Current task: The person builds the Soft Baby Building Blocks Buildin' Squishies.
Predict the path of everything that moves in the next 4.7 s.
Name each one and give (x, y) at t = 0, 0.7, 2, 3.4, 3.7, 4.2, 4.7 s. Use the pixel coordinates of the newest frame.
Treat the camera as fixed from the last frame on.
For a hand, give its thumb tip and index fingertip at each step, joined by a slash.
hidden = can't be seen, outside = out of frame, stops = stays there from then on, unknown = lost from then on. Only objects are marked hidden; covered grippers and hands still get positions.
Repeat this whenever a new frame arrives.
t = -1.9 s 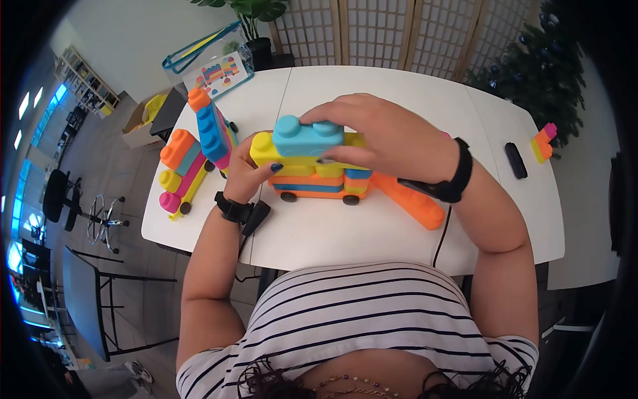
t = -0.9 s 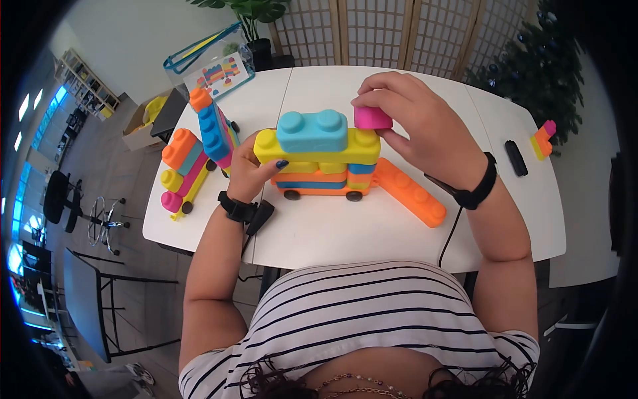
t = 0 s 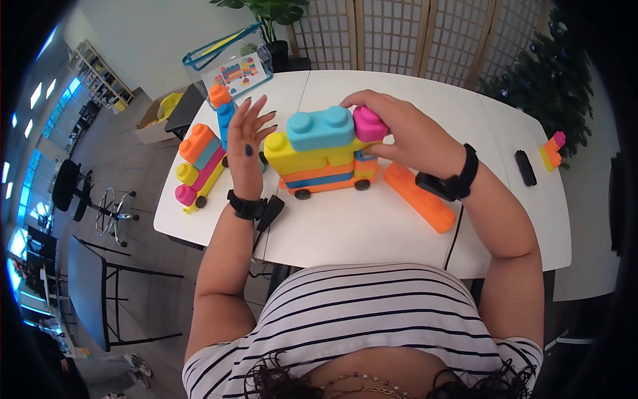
block wagon with orange base and yellow top: (323, 160) (427, 103) (447, 100) stops
small pink block: (370, 124) (469, 85) (480, 90) stops
blue, pink and yellow block stack with orange peg: (224, 115) (224, 115) (352, 108) (371, 109) (372, 106) (352, 96) (323, 73)
light blue wheeled base: (252, 135) (252, 135) (355, 136) (378, 139) (365, 144) stops
small block car with yellow base: (200, 167) (200, 167) (223, 147) (279, 128) stops
long orange block: (419, 199) (419, 199) (419, 199) (419, 199) (419, 199) (419, 199) (367, 123)
left hand: (257, 140)/(252, 98) (215, 126)/(206, 112) (221, 141)/(200, 125) (343, 130)/(333, 110) (346, 127)/(333, 108) (345, 114)/(324, 91) (324, 95)/(294, 81)
right hand: (370, 147)/(349, 106) (460, 101)/(456, 66) (384, 108)/(366, 84) (402, 132)/(401, 111) (403, 130)/(402, 109) (404, 159)/(413, 135) (382, 129)/(367, 108)

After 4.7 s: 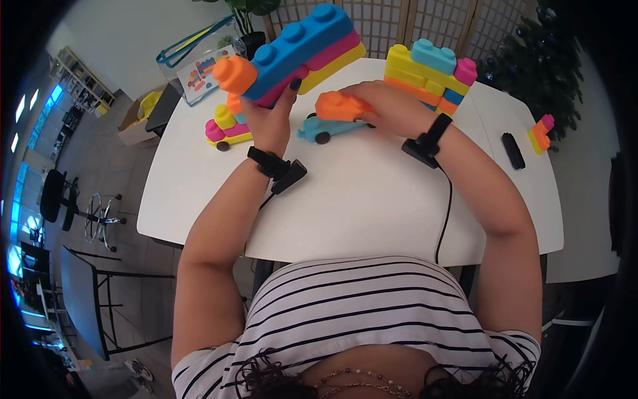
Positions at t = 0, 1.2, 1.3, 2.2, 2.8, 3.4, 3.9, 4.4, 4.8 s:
block wagon with orange base and yellow top: (427, 82) (427, 82) (427, 82) (427, 82) (427, 82) (427, 82) (427, 82) (444, 101) (438, 99)
blue, pink and yellow block stack with orange peg: (297, 58) (329, 79) (330, 78) (337, 81) (342, 86) (337, 82) stops
light blue wheeled base: (327, 129) (327, 129) (327, 129) (327, 129) (347, 125) (341, 123) (344, 122) stops
small block car with yellow base: (228, 126) (228, 126) (228, 126) (228, 126) (228, 126) (255, 108) (272, 101) stops
left hand: (298, 81)/(268, 69) (323, 98)/(297, 81) (324, 99)/(297, 79) (325, 112)/(307, 83) (289, 75)/(262, 39) (254, 98)/(247, 79) (281, 84)/(262, 47) (305, 62)/(300, 44) (302, 63)/(294, 46)
right hand: (362, 114)/(346, 92) (366, 85)/(369, 57) (369, 84)/(369, 58) (378, 87)/(377, 65) (370, 96)/(370, 49) (364, 89)/(355, 55) (395, 61)/(391, 31) (459, 80)/(453, 49) (452, 82)/(444, 51)

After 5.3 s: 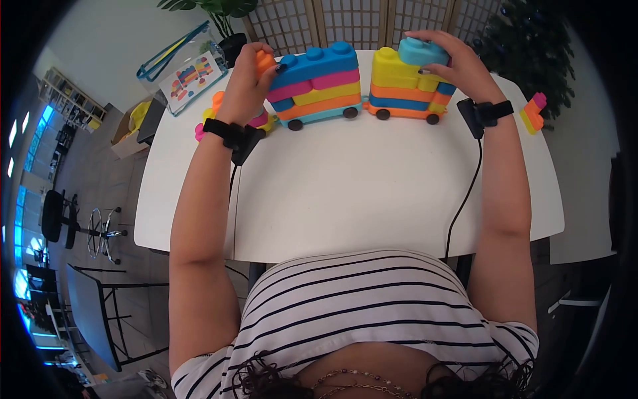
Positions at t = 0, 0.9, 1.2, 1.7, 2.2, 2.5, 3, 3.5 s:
block wagon with orange base and yellow top: (409, 86) (417, 84) (426, 82) stops
blue, pink and yellow block stack with orange peg: (313, 76) (340, 54) stops
light blue wheeled base: (322, 116) (342, 89) stops
small block car with yellow base: (213, 113) (246, 112) (269, 96) (277, 99) (273, 103) stops
long orange block: (319, 106) (342, 80) stops
left hand: (273, 64)/(267, 48) (233, 121)/(229, 100) (262, 104)/(249, 89) (274, 105)/(253, 92) (209, 91)/(222, 88) (204, 99)/(220, 93) (200, 101)/(220, 95) (198, 104)/(219, 95)
right hand: (424, 67)/(410, 33) (447, 74)/(442, 38) (449, 74)/(451, 38) (447, 64)/(463, 37) (498, 92)/(495, 89) (493, 96)/(491, 90) (490, 93)/(486, 84) (491, 93)/(488, 85)

